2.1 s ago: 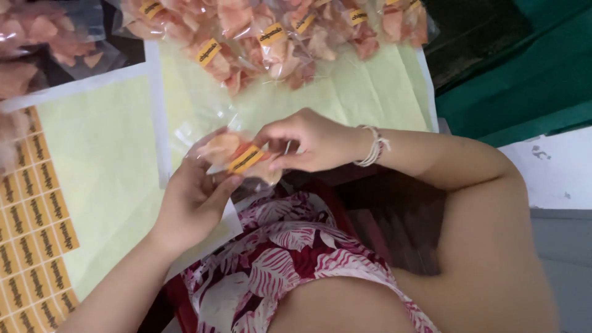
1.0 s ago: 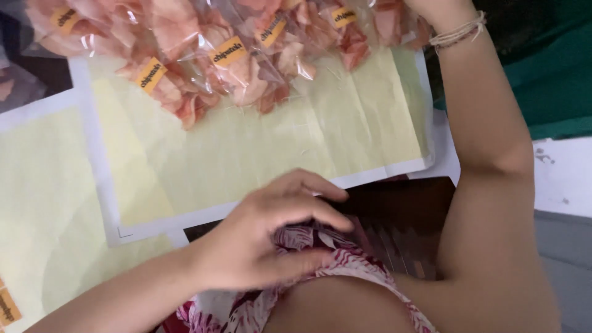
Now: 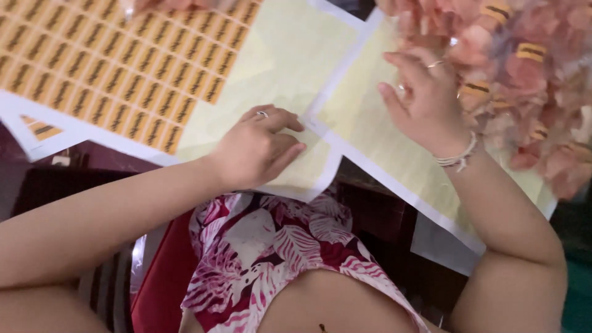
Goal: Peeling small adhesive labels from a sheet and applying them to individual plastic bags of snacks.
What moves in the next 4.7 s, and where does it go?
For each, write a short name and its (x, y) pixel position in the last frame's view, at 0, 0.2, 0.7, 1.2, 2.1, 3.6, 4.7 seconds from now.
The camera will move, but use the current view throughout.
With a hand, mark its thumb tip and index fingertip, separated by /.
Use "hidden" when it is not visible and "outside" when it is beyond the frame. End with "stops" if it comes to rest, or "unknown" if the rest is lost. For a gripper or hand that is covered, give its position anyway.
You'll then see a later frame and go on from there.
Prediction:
yellow chipstela sticker label: (215, 90) (215, 90) (215, 90) (215, 90) (202, 92) (212, 85) outside
left hand: (301, 149)/(293, 150) (234, 134)/(232, 118) (209, 125)/(196, 80) (203, 111)/(193, 89) (198, 108)/(186, 89) (183, 77)/(194, 77) outside
right hand: (384, 82)/(388, 58) (294, 99)/(289, 72) (202, 121)/(189, 72) (196, 105)/(197, 86) (184, 87)/(194, 86) (211, 68)/(215, 75) outside

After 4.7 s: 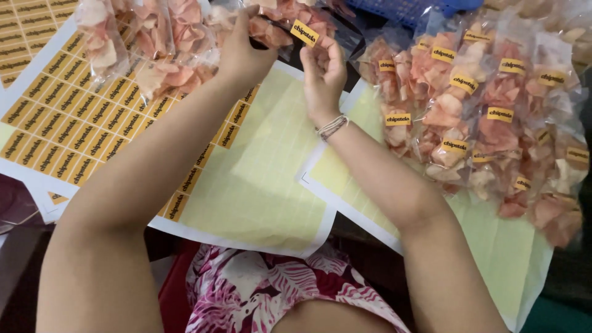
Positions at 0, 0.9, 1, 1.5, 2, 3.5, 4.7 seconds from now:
small clear bag of chips: (266, 32) (230, 126) (224, 137) (220, 149) (222, 150) (224, 156) (222, 157)
yellow chipstela sticker label: (305, 33) (253, 44) (240, 52) (224, 65) (209, 144) (206, 147) (202, 148)
left hand: (269, 48)/(262, 15) (216, 132)/(194, 108) (210, 144)/(191, 108) (197, 151)/(184, 128) (201, 161)/(187, 128) (201, 159)/(183, 119) (196, 155)/(156, 103)
right hand: (306, 49)/(313, 41) (231, 116)/(264, 56) (224, 128)/(251, 65) (216, 136)/(231, 72) (215, 132)/(220, 132) (211, 138)/(216, 139) (208, 141)/(211, 142)

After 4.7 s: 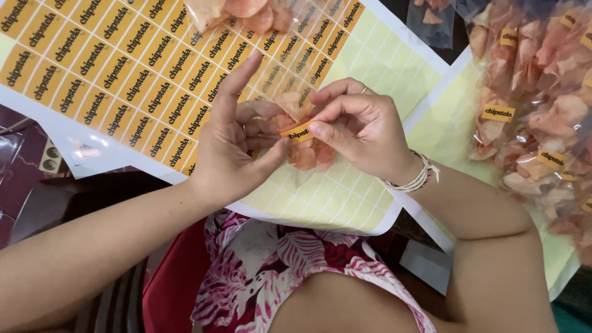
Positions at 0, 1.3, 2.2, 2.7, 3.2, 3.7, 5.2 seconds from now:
small clear bag of chips: (303, 135) (301, 134) (299, 139) (298, 142) (297, 139) (297, 140) (289, 140)
left hand: (291, 141)/(253, 61) (295, 138)/(242, 56) (289, 134)/(241, 56) (293, 133)/(246, 63) (285, 131)/(249, 68) (302, 145)/(255, 73) (294, 133)/(288, 103)
right hand: (311, 127)/(314, 128) (311, 130)/(314, 127) (309, 133)/(312, 132) (306, 136)/(308, 135) (307, 135)/(309, 134) (306, 135)/(308, 134) (301, 143)/(298, 131)

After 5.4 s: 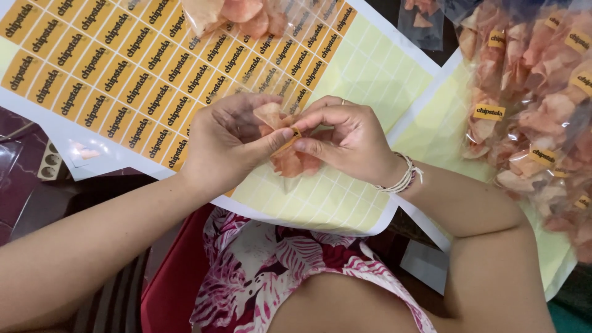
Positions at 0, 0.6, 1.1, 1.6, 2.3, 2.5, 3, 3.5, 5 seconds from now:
small clear bag of chips: (284, 140) (284, 139) (289, 145) (284, 142) (294, 141) (293, 140) (296, 139) (298, 137) (294, 132)
left hand: (291, 132)/(283, 104) (287, 127)/(278, 98) (293, 134)/(282, 104) (286, 122)/(279, 98) (297, 145)/(284, 91) (294, 137)/(281, 88) (282, 133)/(279, 83) (289, 132)/(274, 91) (294, 141)/(265, 90)
right hand: (296, 145)/(293, 130) (301, 133)/(303, 101) (293, 147)/(299, 103) (299, 137)/(302, 99) (295, 134)/(307, 93) (297, 132)/(310, 92) (303, 127)/(308, 88) (297, 128)/(304, 100) (303, 121)/(300, 91)

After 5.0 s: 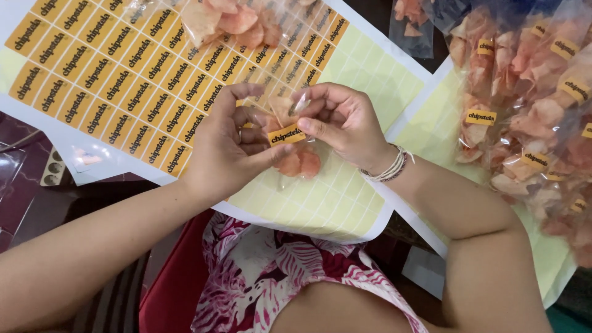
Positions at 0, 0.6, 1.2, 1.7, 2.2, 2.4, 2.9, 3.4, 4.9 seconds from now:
small clear bag of chips: (290, 138) (289, 137) (287, 141) (288, 144) (288, 145) (290, 145) (291, 147) (290, 145) (292, 151)
yellow chipstela sticker label: (287, 135) (285, 132) (284, 139) (284, 143) (284, 144) (287, 142) (290, 146) (290, 145) (294, 152)
left hand: (290, 147)/(262, 98) (281, 142)/(261, 95) (290, 148)/(265, 101) (292, 153)/(268, 103) (281, 155)/(272, 106) (287, 150)/(278, 118) (282, 141)/(276, 130) (283, 142)/(276, 127) (289, 150)/(277, 112)
right hand: (298, 127)/(295, 99) (296, 141)/(291, 101) (298, 144)/(292, 105) (293, 152)/(284, 111) (296, 149)/(285, 109) (299, 148)/(286, 112) (293, 139)/(299, 135) (296, 137)/(296, 127) (296, 143)/(295, 113)

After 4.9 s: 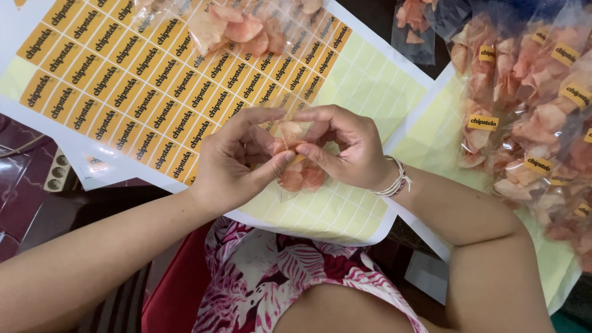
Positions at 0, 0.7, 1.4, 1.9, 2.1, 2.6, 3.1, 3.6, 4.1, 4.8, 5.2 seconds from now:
yellow chipstela sticker label: (297, 156) (299, 158) (293, 148) (292, 144) (289, 142) (290, 142) (288, 144) (288, 147) stops
left hand: (292, 155)/(281, 117) (294, 156)/(282, 121) (281, 146)/(275, 116) (277, 147)/(271, 115) (285, 151)/(274, 116) (290, 153)/(275, 117) (283, 153)/(275, 122) (281, 156)/(276, 127) (287, 154)/(275, 132) (281, 155)/(276, 128) (291, 160)/(278, 135)
right hand: (299, 148)/(298, 119) (300, 148)/(293, 118) (300, 139)/(294, 102) (303, 139)/(291, 103) (297, 147)/(290, 118) (298, 147)/(291, 127) (302, 146)/(294, 124) (303, 147)/(294, 124) (296, 153)/(295, 134) (303, 150)/(300, 135) (305, 148)/(296, 129)

